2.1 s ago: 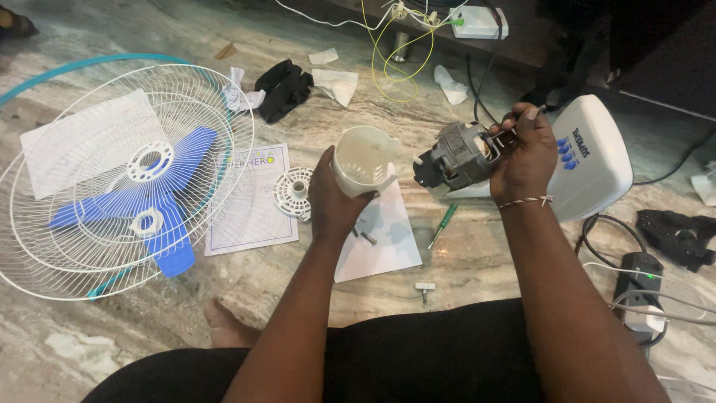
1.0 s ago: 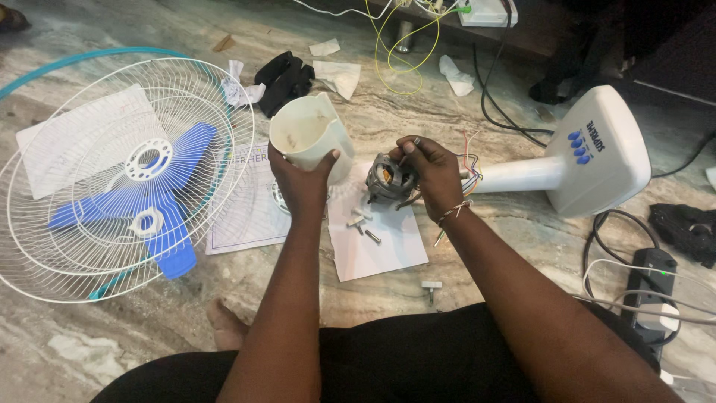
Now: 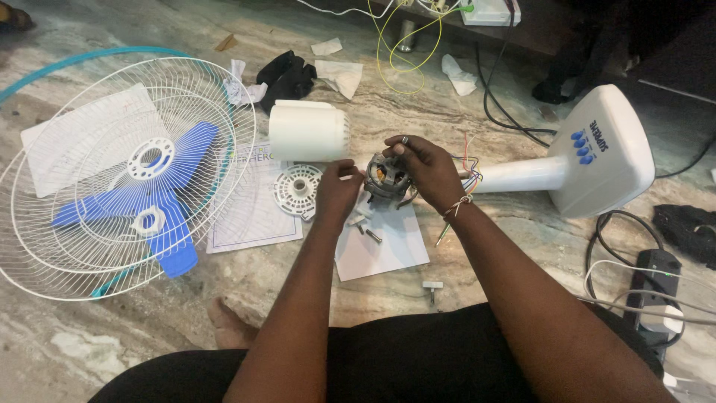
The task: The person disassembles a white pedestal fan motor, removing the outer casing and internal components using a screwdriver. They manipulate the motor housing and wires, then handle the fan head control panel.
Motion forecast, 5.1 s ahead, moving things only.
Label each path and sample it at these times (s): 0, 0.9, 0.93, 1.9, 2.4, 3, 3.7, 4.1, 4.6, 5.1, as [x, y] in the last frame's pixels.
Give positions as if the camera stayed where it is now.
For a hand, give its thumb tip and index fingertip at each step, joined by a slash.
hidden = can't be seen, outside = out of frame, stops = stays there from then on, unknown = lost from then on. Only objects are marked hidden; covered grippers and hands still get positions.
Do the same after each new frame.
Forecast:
left hand: [358, 172]/[348, 162] [405, 198]/[376, 145] [404, 197]/[375, 145] [408, 185]/[380, 179] [373, 158]/[379, 188] [374, 161]/[392, 188] [374, 156]/[392, 189] [374, 154]/[391, 189] [369, 154]/[389, 186] [363, 158]/[385, 183]
right hand: [397, 149]/[389, 144] [410, 144]/[403, 129] [410, 144]/[402, 130] [425, 129]/[424, 121] [423, 136]/[415, 126] [394, 202]/[388, 166] [397, 179]/[392, 160] [398, 181]/[390, 161] [411, 160]/[404, 153] [442, 206]/[468, 226]

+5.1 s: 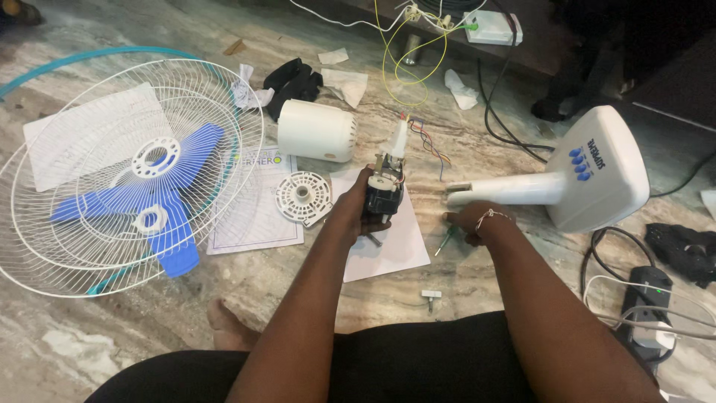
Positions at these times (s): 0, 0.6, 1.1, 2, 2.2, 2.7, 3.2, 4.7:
fan motor assembly: [384, 189] [385, 193] [393, 202] stops
green-handled screwdriver: [447, 235] [442, 184] [429, 155] [428, 155] [427, 155] [420, 153] [415, 150] [422, 152]
left hand: [369, 165]/[390, 191] [373, 166]/[386, 196] [388, 174]/[385, 206] stops
right hand: [444, 216]/[469, 236] [441, 171]/[445, 181] [441, 138]/[439, 140] [437, 143]/[431, 129] [435, 143]/[429, 126] [416, 150]/[426, 124] [416, 150]/[432, 111] [427, 140]/[439, 117]

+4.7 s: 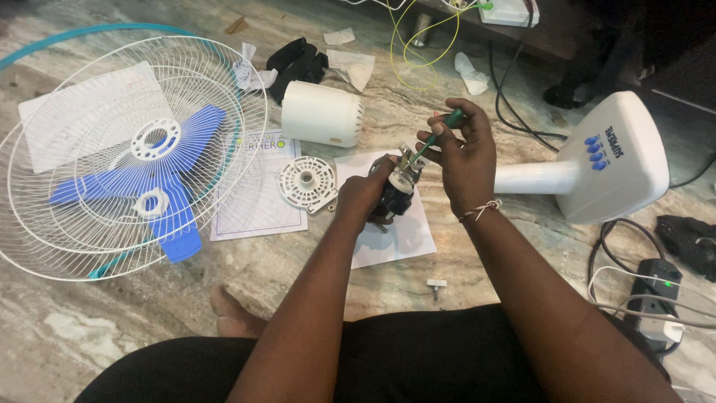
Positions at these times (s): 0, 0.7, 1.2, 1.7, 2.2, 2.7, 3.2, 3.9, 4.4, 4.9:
green-handled screwdriver: [433, 137] [433, 138] [433, 137] [428, 138] [422, 139] stops
right hand: [436, 126]/[449, 101] [436, 127]/[450, 102] [435, 128]/[448, 101] [431, 128]/[442, 99] [423, 132]/[430, 97] [415, 135]/[419, 104] [417, 139]/[425, 94] [415, 142]/[424, 89] [409, 139]/[421, 108] [422, 135]/[425, 97]

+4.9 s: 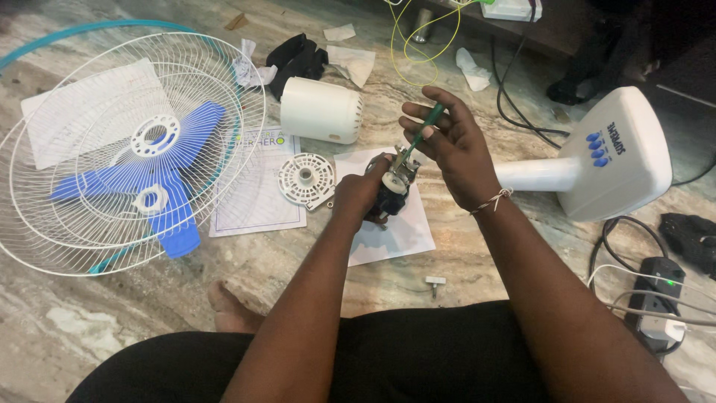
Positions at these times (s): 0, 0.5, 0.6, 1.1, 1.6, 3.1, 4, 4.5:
fan motor assembly: [392, 188] [392, 187] [391, 187] [391, 185] [394, 186] [398, 188] [402, 196] [407, 191]
green-handled screwdriver: [420, 134] [410, 143] [407, 143] [456, 154] hidden [453, 223] [456, 211] hidden
left hand: [389, 155]/[383, 195] [389, 155]/[385, 193] [388, 155]/[384, 193] [387, 156]/[382, 192] [390, 155]/[383, 192] [403, 167]/[380, 201] [403, 170]/[393, 201] [384, 171]/[377, 205]
right hand: [422, 132]/[425, 93] [410, 141]/[416, 99] [408, 139]/[413, 102] [445, 153]/[443, 148] [423, 175]/[421, 182] [423, 206]/[420, 207] [421, 177]/[422, 197] [414, 188]/[434, 203]

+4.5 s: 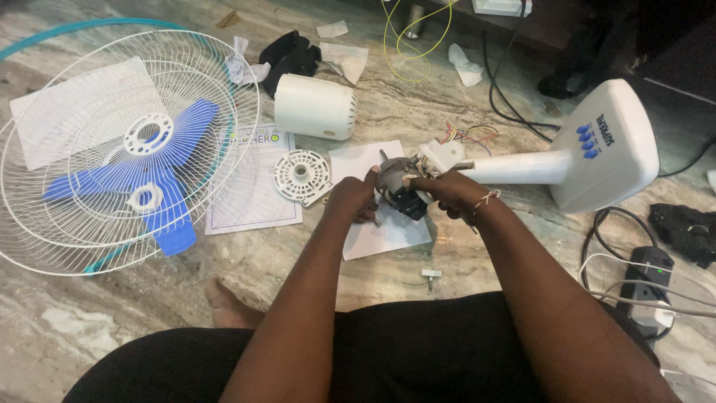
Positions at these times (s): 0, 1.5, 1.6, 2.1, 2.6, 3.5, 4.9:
fan motor assembly: [402, 187] [398, 190] [398, 190] [393, 189] [394, 186] [387, 179] [389, 181]
left hand: [379, 167]/[372, 202] [398, 187]/[381, 170] [400, 188]/[382, 169] [401, 206]/[388, 175] [400, 211]/[388, 184] [389, 203]/[381, 174] [391, 208]/[376, 173]
right hand: [408, 184]/[429, 198] [397, 187]/[420, 206] [397, 186]/[421, 205] [407, 181]/[414, 211] [407, 183]/[412, 208] [405, 187]/[406, 204] [420, 198]/[433, 209]

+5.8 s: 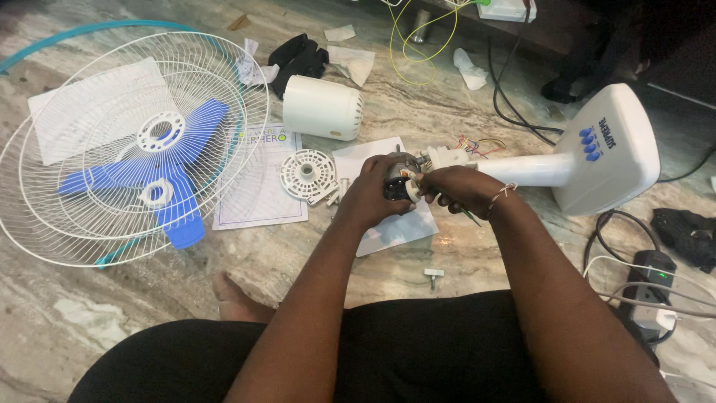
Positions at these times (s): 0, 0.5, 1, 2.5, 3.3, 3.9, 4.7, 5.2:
fan motor assembly: [402, 180] [400, 181] [393, 177] [393, 177] [392, 178] [392, 178] [391, 178] [385, 178]
green-handled screwdriver: [465, 212] [464, 215] hidden [426, 239] stops
left hand: [411, 211]/[401, 157] [403, 210]/[397, 161] [400, 206]/[390, 159] [395, 205]/[387, 168] [395, 205]/[386, 167] [399, 207]/[389, 167] [395, 205]/[388, 167] [390, 200]/[370, 165]
right hand: [422, 180]/[422, 197] [411, 179]/[416, 195] [399, 177]/[401, 190] [425, 201]/[420, 192] [418, 193]/[416, 194] [413, 185]/[410, 191] [417, 212]/[419, 208] [440, 188]/[439, 193]

